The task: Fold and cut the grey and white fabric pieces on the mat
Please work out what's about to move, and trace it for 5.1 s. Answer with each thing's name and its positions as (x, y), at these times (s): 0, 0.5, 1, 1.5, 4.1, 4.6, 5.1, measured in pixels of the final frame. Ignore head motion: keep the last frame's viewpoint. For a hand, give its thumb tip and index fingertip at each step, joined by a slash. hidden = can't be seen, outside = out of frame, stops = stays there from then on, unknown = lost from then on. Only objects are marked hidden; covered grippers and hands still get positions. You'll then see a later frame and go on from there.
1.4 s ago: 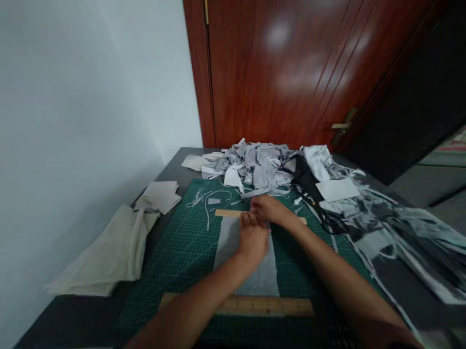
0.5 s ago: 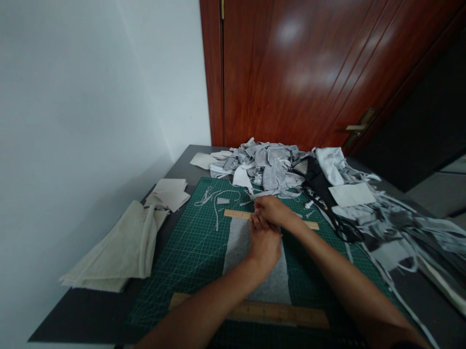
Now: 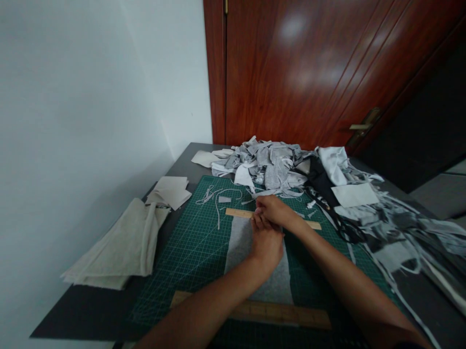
left hand: (280, 233)/(271, 216) (277, 235)/(278, 223) (277, 235)/(276, 217) (279, 232)/(270, 216) (278, 231)/(281, 226) unknown
right hand: (261, 210)/(258, 212) (249, 207)/(246, 212) (255, 209)/(252, 212) (268, 211)/(265, 215) (242, 207)/(241, 211) (242, 207)/(242, 211) (248, 210)/(248, 213)

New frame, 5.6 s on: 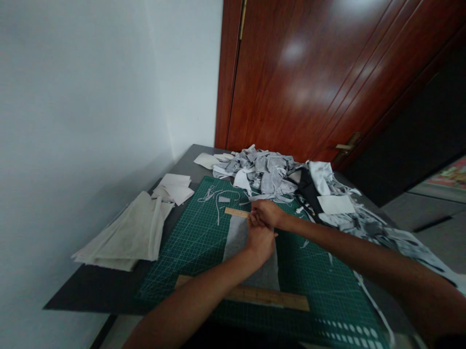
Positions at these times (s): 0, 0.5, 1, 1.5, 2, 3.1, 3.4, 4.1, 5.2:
grey fabric piece: (250, 253) (250, 253) (250, 253) (250, 253) (250, 253) (246, 251) (238, 253) (236, 255) (243, 270)
wooden ruler: (261, 218) (261, 218) (261, 218) (261, 218) (260, 217) (282, 208) (287, 208) (292, 213) (292, 213)
wooden ruler: (240, 293) (240, 293) (240, 293) (240, 293) (240, 293) (248, 289) (244, 286) (242, 288) (259, 247)
left hand: (275, 232)/(266, 219) (276, 233)/(264, 219) (277, 233)/(265, 221) (274, 232)/(264, 220) (275, 235)/(269, 226) (265, 232)/(253, 214) (252, 228)/(242, 212) (247, 227)/(238, 211) (251, 259)/(233, 240)
right hand: (256, 212)/(255, 215) (265, 217)/(265, 217) (279, 218)/(277, 220) (284, 210)/(279, 206) (282, 221)/(280, 219) (296, 216)/(291, 214) (299, 216)/(296, 213) (261, 277)/(253, 268) (268, 270)/(261, 272)

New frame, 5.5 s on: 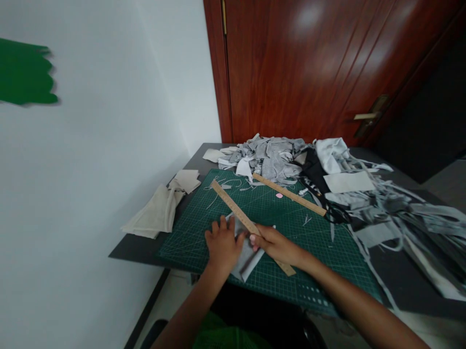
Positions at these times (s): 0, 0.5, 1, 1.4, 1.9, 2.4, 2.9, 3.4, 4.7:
grey fabric piece: (242, 245) (248, 248) (250, 246) (250, 247) (252, 247) (252, 247) (248, 245) (256, 248) (258, 248)
wooden ruler: (250, 226) (261, 234) (273, 230) (273, 231) (270, 229) (267, 229) (260, 227) (259, 229) (252, 227)
left hand: (244, 232)/(232, 218) (229, 234)/(227, 219) (227, 231)/(224, 219) (235, 227)/(236, 210) (238, 238)/(248, 229) (236, 236)/(245, 223) (235, 237)/(244, 225) (242, 230)/(240, 233) (235, 230)/(239, 226)
right hand: (250, 237)/(253, 245) (270, 244)/(273, 241) (279, 238)/(285, 230) (273, 237)/(277, 229) (281, 242)/(274, 239) (282, 235)/(288, 237) (279, 256)/(272, 244) (285, 240)/(283, 241) (293, 237)/(290, 236)

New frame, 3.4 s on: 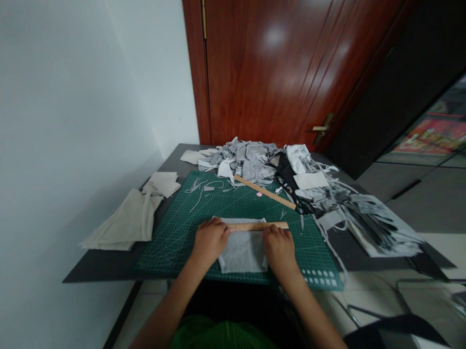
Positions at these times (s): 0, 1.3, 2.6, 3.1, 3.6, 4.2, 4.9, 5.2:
wooden ruler: (245, 227) (238, 226) (235, 227) (240, 227) (243, 230) (251, 226) stops
left hand: (229, 230)/(227, 233) (221, 231)/(225, 227) (217, 230)/(226, 227) (224, 233)/(228, 228) (219, 233)/(225, 229) (217, 228)/(222, 221) stops
right hand: (267, 233)/(265, 235) (274, 231)/(271, 230) (276, 230)/(264, 221) (280, 227)/(277, 221) (276, 232)/(272, 228) (274, 229)/(273, 225) (280, 230)/(281, 226) (280, 229)/(278, 224)

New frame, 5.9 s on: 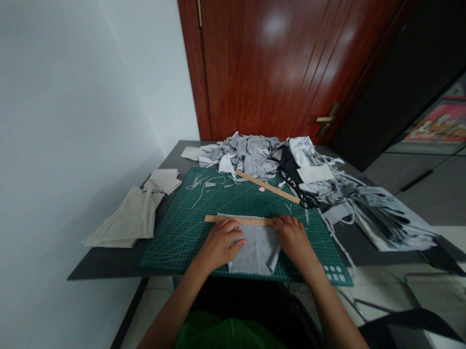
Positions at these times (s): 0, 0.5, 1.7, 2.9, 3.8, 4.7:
grey fabric piece: (250, 244) (240, 251) stops
wooden ruler: (251, 221) (240, 226) stops
left hand: (243, 239)/(244, 238) (245, 239)/(239, 232) (247, 244)/(246, 227) stops
right hand: (281, 226)/(274, 223) (270, 231)/(265, 227) (282, 231)/(279, 229) (283, 231)/(278, 230) (284, 231)/(278, 229) (280, 221)/(273, 213)

